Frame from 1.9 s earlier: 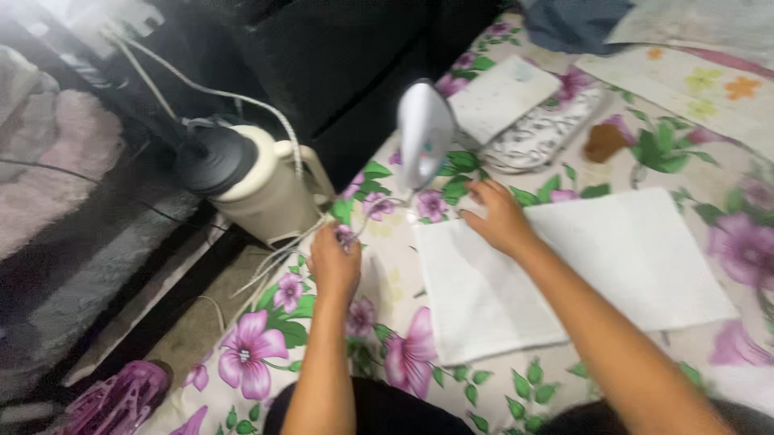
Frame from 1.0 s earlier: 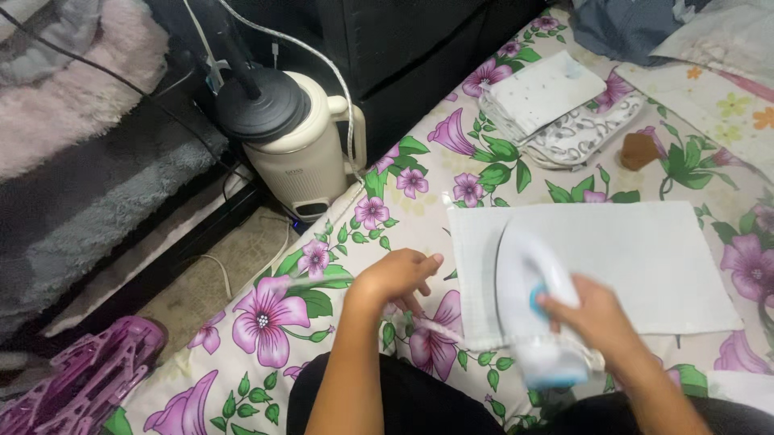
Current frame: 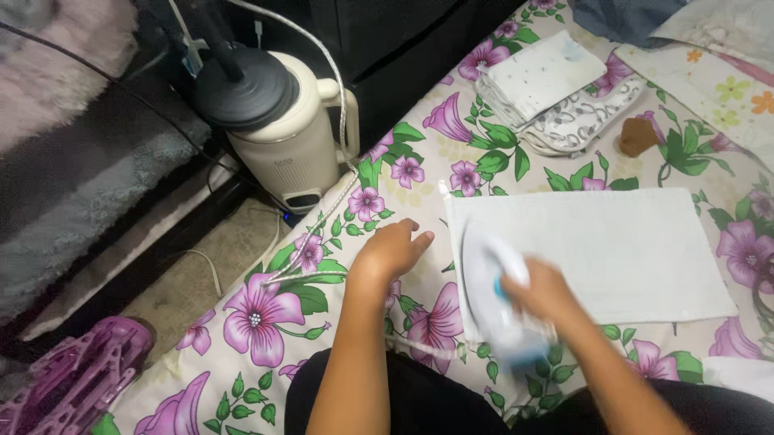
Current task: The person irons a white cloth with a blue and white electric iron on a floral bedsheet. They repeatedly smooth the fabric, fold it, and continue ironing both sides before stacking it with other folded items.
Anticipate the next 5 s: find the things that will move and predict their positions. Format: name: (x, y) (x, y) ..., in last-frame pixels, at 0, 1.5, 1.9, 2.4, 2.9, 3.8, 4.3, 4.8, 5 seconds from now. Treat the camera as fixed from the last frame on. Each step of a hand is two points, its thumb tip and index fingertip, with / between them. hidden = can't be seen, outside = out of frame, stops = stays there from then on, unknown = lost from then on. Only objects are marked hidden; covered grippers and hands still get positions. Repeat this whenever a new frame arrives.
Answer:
blue and white electric iron: (502, 296) (496, 266) (517, 330) (492, 270) (480, 231) (519, 346) (527, 303) (529, 234) (545, 305)
right hand: (504, 282)/(510, 277) (497, 251)/(504, 253) (517, 319)/(520, 311) (491, 256)/(497, 254) (479, 212)/(486, 217) (521, 341)/(527, 329) (530, 294)/(530, 284) (532, 218)/(538, 222) (551, 294)/(551, 284)

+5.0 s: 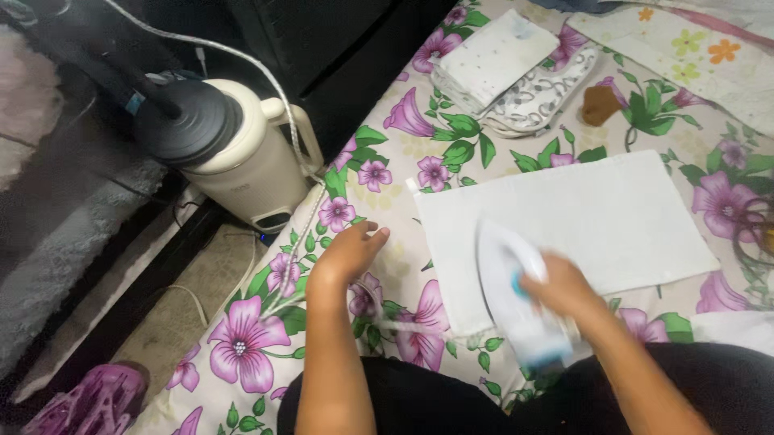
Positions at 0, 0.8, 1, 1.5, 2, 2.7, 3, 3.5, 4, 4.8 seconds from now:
blue and white electric iron: (519, 290) (504, 339) (481, 296) (482, 292) (528, 291) (559, 321) (502, 317) (474, 251) (456, 214) (491, 321)
white cloth with blue whale print: (562, 236) (562, 236) (562, 236) (562, 236) (562, 236) (543, 243) (523, 238) stops
left hand: (386, 233)/(373, 229) (393, 236)/(378, 231) (394, 237)/(379, 233) (399, 243)/(384, 241) (433, 244)/(416, 259) (421, 262)/(418, 221) (392, 262)/(383, 218) (408, 241)/(395, 217) (409, 239)/(398, 226) (403, 244)/(399, 222)
right hand: (521, 279)/(522, 269) (504, 332)/(507, 314) (481, 292)/(486, 284) (485, 292)/(491, 283) (531, 280)/(535, 272) (561, 310)/(565, 318) (500, 309)/(508, 298) (468, 233)/(476, 231) (448, 192)/(456, 192) (491, 315)/(492, 299)

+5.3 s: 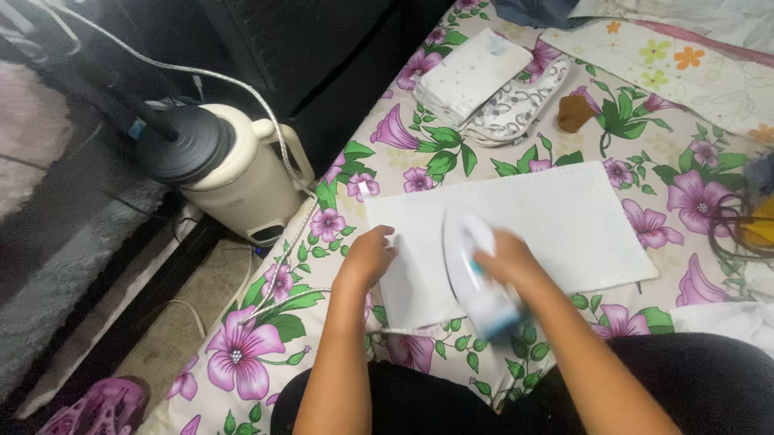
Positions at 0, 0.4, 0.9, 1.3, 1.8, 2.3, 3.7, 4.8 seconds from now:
blue and white electric iron: (479, 268) (493, 245) (512, 292) (484, 231) (467, 207) (516, 289) (526, 224) (534, 297)
left hand: (395, 251)/(391, 229) (393, 253)/(389, 230) (393, 252)/(386, 230) (392, 251)/(385, 230) (393, 251)/(384, 233) (394, 245)/(384, 227) (395, 246)/(381, 243) (374, 269)/(382, 250)
right hand: (477, 255)/(482, 247) (489, 227)/(497, 225) (515, 282)/(516, 271) (479, 216)/(485, 215) (465, 190)/(472, 190) (519, 282)/(523, 275) (523, 203)/(527, 204) (537, 287)/(542, 292)

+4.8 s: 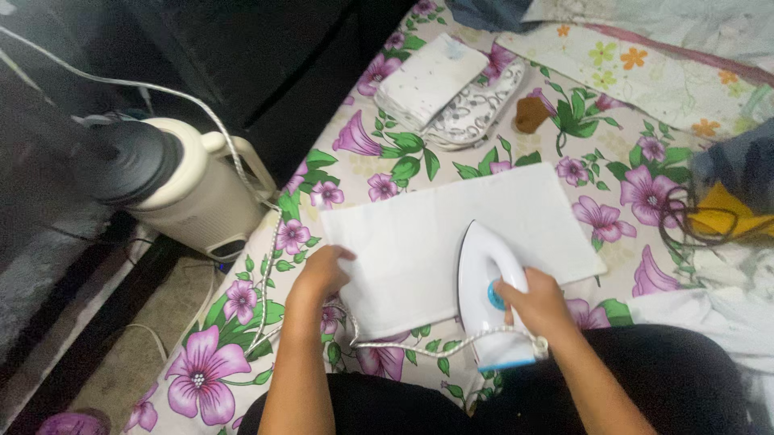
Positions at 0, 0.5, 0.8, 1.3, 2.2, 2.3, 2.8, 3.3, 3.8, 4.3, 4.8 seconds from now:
blue and white electric iron: (495, 296) (494, 283) (481, 215) (496, 231) (530, 269) (536, 284) (528, 259) (538, 282) (505, 293) (415, 291) (618, 344)
white cloth with blue whale print: (455, 247) (422, 252) (422, 254) (419, 251) (417, 249) (419, 247) (412, 249) (414, 251) (419, 254) (427, 257) (473, 255)
left hand: (341, 279)/(348, 260) (321, 284)/(304, 260) (331, 285)/(308, 263) (330, 279)/(306, 261) (329, 278)/(304, 261) (331, 278)/(305, 260) (330, 277)/(303, 261) (328, 271)/(302, 259) (322, 268)/(301, 264) (312, 275)/(283, 266) (421, 255)/(399, 214)
right hand: (497, 286)/(503, 290) (492, 270)/(498, 269) (480, 193)/(485, 197) (494, 210)/(503, 215) (535, 252)/(542, 256) (539, 267)/(542, 265) (533, 241)/(538, 246) (551, 260)/(558, 270) (506, 282)/(511, 277) (416, 278)/(416, 268) (642, 381)/(639, 348)

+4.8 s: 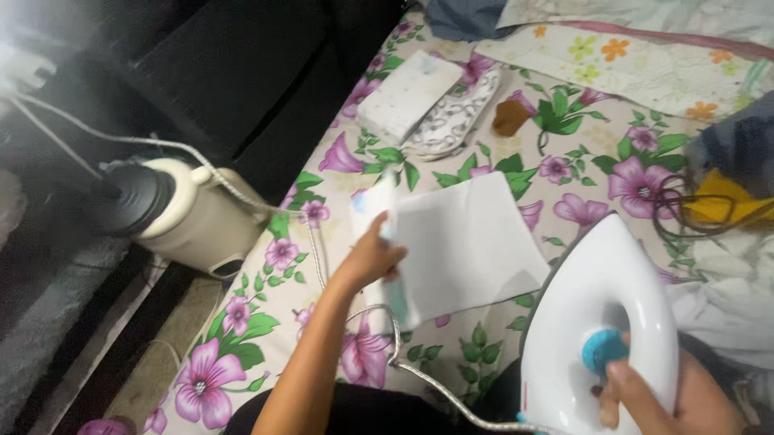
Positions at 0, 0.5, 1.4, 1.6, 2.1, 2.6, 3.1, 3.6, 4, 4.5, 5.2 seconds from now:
blue and white electric iron: (601, 338) (693, 351) (632, 308) (548, 290) (439, 237) (460, 284) (483, 299) (495, 269) (496, 221) (505, 217) (527, 206)
white cloth with blue whale print: (450, 251) (497, 229) (507, 220) (482, 219) (460, 224) stops
left hand: (403, 253)/(384, 214) (520, 225)/(500, 190) (461, 244)/(444, 207) (437, 245)/(412, 207) (357, 259)/(341, 245) (389, 253)/(382, 239) (410, 251)/(407, 243) (416, 256)/(416, 248) stops
right hand: (623, 375)/(625, 343) (715, 373)/(738, 352) (656, 336)/(651, 309) (558, 297)/(558, 294) (427, 216)/(438, 216) (455, 271)/(458, 261) (479, 285)/(485, 277) (490, 255)/(495, 250) (494, 205)/(502, 211) (504, 199)/(510, 207) (526, 187)/(535, 197)

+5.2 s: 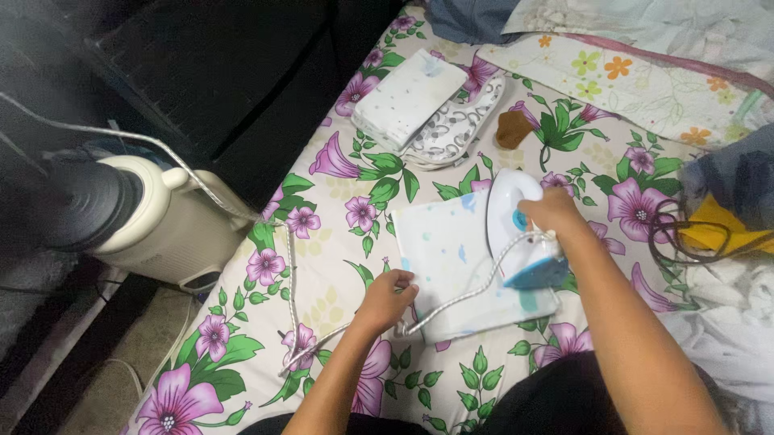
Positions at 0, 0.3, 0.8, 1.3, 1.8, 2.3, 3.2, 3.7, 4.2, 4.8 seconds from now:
blue and white electric iron: (522, 227) (551, 284) (615, 298) (600, 320) (605, 329) (596, 323) (566, 320) (448, 258) (453, 241) (477, 246)
white cloth with blue whale print: (472, 263) (472, 263) (489, 273) (437, 273) (459, 276) (465, 259) (464, 263) (455, 272) stops
left hand: (415, 287)/(410, 277) (410, 280)/(403, 270) (439, 273)/(420, 253) (378, 273)/(371, 263) (425, 276)/(397, 226) (478, 276)/(464, 224) (485, 285)/(467, 236) (329, 265)/(317, 244) (326, 257)/(323, 241) (342, 264)/(340, 250)
right hand: (522, 209)/(530, 219) (554, 269)/(558, 274) (635, 304)/(636, 298) (622, 321)/(618, 315) (624, 331)/(620, 324) (615, 325)/(611, 319) (575, 319)/(576, 321) (448, 246)/(454, 249) (449, 224)/(462, 232) (476, 228)/(483, 228)

